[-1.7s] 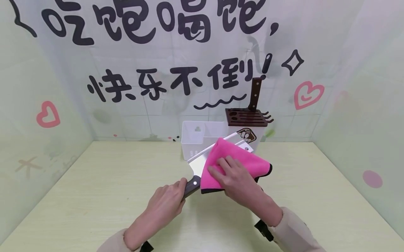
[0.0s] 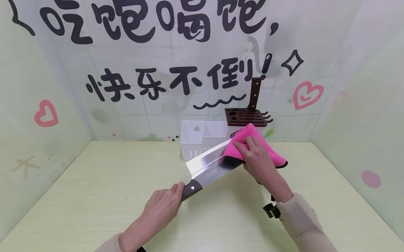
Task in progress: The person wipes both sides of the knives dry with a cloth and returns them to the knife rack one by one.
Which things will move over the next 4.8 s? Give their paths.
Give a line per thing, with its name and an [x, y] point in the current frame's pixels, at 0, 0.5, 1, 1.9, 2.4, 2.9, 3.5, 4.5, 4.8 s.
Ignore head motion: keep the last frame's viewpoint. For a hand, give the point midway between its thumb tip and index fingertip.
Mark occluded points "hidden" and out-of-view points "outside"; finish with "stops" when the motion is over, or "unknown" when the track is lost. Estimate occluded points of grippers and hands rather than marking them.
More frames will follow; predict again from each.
steel cleaver with dark wooden handle: [207, 170] [208, 172] [201, 175] [194, 186] [195, 185] [195, 176] [202, 145] [209, 135] [204, 140]
pink cloth with black trim: [254, 147] [248, 148] [232, 156] [225, 158] [222, 155] [221, 153] [228, 149] [215, 169] [211, 177]
left hand: [174, 194] [176, 194] [178, 193] [185, 199] [196, 196] [192, 185] [193, 169] [194, 160] [191, 158]
right hand: [233, 149] [227, 151] [209, 162] [203, 166] [203, 164] [203, 160] [210, 155] [193, 175] [188, 186]

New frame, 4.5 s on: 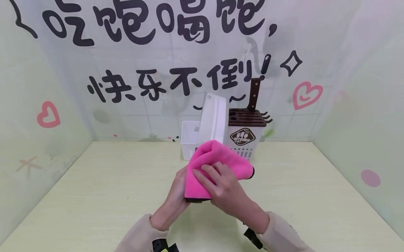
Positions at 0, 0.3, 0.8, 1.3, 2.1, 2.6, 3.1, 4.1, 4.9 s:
steel cleaver with dark wooden handle: [208, 135] [204, 139] [203, 138] [206, 127] [200, 134] [198, 135] [208, 140] [219, 149] [212, 151]
pink cloth with black trim: [215, 169] [211, 176] [208, 177] [212, 161] [210, 179] [210, 195] [221, 163] [221, 181] [223, 178]
left hand: [194, 160] [191, 157] [190, 156] [192, 158] [189, 155] [188, 154] [199, 166] [206, 177] [209, 177]
right hand: [193, 175] [188, 185] [187, 185] [196, 166] [189, 188] [193, 203] [213, 166] [210, 166] [216, 162]

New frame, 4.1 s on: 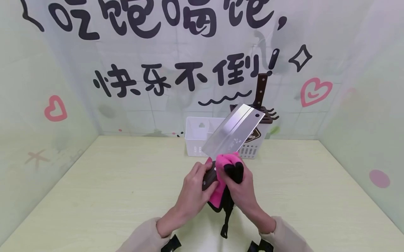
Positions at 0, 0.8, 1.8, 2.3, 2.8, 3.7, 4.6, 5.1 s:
steel cleaver with dark wooden handle: [224, 146] [217, 148] [207, 137] [203, 134] [201, 134] [198, 134] [200, 133] [200, 126]
pink cloth with black trim: [225, 178] [228, 175] [225, 153] [229, 163] [226, 174] [218, 188] [218, 173] [222, 162]
left hand: [211, 174] [214, 174] [206, 165] [204, 160] [200, 156] [196, 156] [195, 162] [199, 162]
right hand: [214, 163] [221, 159] [219, 156] [209, 166] [202, 178] [192, 202] [196, 179] [202, 166]

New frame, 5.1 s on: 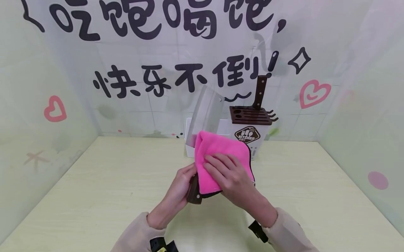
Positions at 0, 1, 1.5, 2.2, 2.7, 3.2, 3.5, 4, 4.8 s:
steel cleaver with dark wooden handle: [200, 127] [198, 137] [194, 139] [195, 140] [196, 142] [199, 146] [199, 146] [201, 152] [207, 160]
pink cloth with black trim: [222, 163] [218, 177] [212, 187] [210, 195] [215, 196] [218, 185] [220, 176] [226, 161] [243, 145]
left hand: [198, 163] [195, 162] [189, 162] [194, 160] [193, 159] [196, 164] [197, 165] [199, 172] [198, 182]
right hand: [202, 167] [195, 185] [190, 198] [193, 212] [200, 210] [202, 195] [205, 182] [210, 167] [227, 149]

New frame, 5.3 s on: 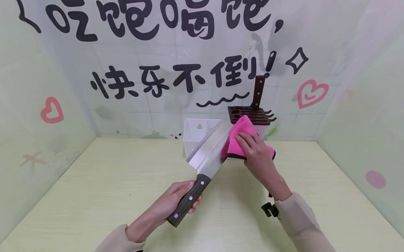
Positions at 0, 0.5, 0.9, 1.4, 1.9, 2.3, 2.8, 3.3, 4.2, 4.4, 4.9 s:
steel cleaver with dark wooden handle: [205, 164] [206, 163] [207, 163] [201, 164] [199, 165] [207, 165] [208, 168] [206, 173] [193, 168] [194, 167] [196, 163]
pink cloth with black trim: [247, 140] [248, 139] [245, 144] [232, 155] [229, 156] [240, 145] [251, 136] [257, 138] [257, 179] [255, 188] [254, 194]
left hand: [193, 186] [193, 186] [194, 186] [196, 185] [196, 187] [195, 190] [194, 193] [190, 197] [178, 192] [179, 191] [183, 186]
right hand: [234, 143] [235, 139] [225, 145] [208, 160] [203, 163] [214, 152] [231, 142] [240, 141] [238, 177] [232, 191] [224, 206]

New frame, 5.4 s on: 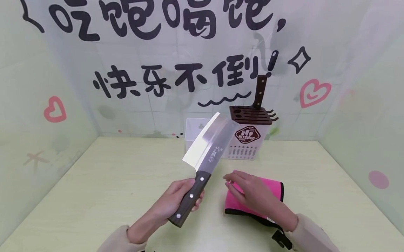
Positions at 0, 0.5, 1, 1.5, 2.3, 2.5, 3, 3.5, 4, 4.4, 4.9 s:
steel cleaver with dark wooden handle: [204, 161] [212, 162] [216, 166] [218, 168] [211, 171] [211, 174] [211, 172] [223, 186] [224, 160] [223, 155] [221, 154]
left hand: [195, 185] [205, 186] [211, 188] [203, 192] [216, 197] [214, 199] [218, 196] [221, 181] [223, 159] [225, 140] [225, 131]
right hand: [218, 184] [204, 176] [205, 179] [212, 179] [211, 182] [214, 179] [208, 187] [212, 179] [214, 162] [214, 149] [215, 146]

